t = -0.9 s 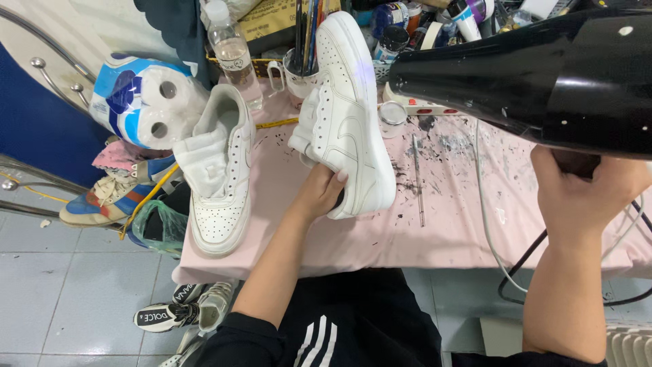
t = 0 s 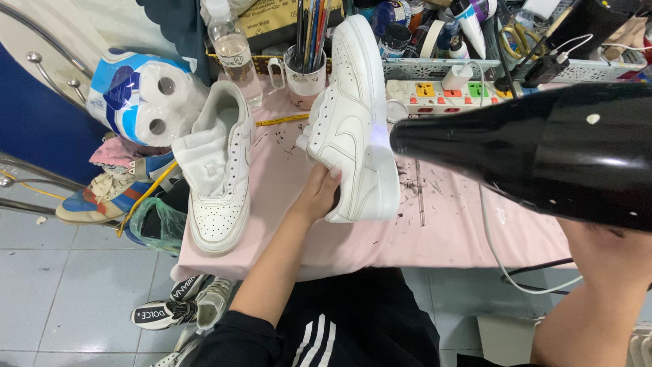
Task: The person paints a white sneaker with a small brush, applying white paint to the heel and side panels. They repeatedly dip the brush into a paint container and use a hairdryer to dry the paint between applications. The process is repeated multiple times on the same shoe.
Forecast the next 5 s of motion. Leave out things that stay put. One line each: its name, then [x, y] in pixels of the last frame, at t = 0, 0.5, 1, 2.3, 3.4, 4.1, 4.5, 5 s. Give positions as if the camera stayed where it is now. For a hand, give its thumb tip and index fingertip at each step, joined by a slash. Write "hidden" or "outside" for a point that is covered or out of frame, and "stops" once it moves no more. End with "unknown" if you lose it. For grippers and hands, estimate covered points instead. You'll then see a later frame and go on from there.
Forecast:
white sneaker: [352, 124] [333, 114] [326, 114] [326, 122] [339, 133] [340, 140] [340, 136] [344, 146]
black hairdryer: [555, 153] [553, 173] [569, 200] [588, 200] [576, 148] [578, 115] [541, 216] [560, 180]
left hand: [339, 169]/[344, 153] [339, 161]/[347, 149] [332, 147]/[326, 122] [345, 183]/[343, 158] [328, 191]/[331, 168] [328, 193]/[333, 171] [327, 168]/[326, 140] [335, 179]/[335, 149]
right hand: [546, 192]/[567, 180] [544, 211]/[569, 193] [538, 224]/[562, 225] [550, 228]/[581, 222] [545, 195]/[579, 185] [566, 171]/[584, 167] [531, 240]/[577, 211] [531, 222]/[562, 206]

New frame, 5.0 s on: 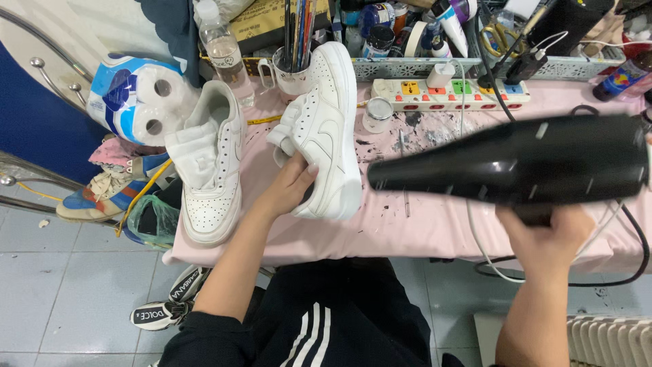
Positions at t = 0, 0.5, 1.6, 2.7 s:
white sneaker: [325, 137] [321, 138] [320, 162] [320, 160]
black hairdryer: [525, 163] [498, 109] [469, 122] [469, 122]
left hand: [316, 167]/[317, 140] [342, 179]/[333, 152] [349, 175]/[335, 172] [304, 162]/[299, 136]
right hand: [501, 204]/[527, 188] [486, 148]/[497, 138] [360, 161]/[356, 141] [347, 154]/[324, 141]

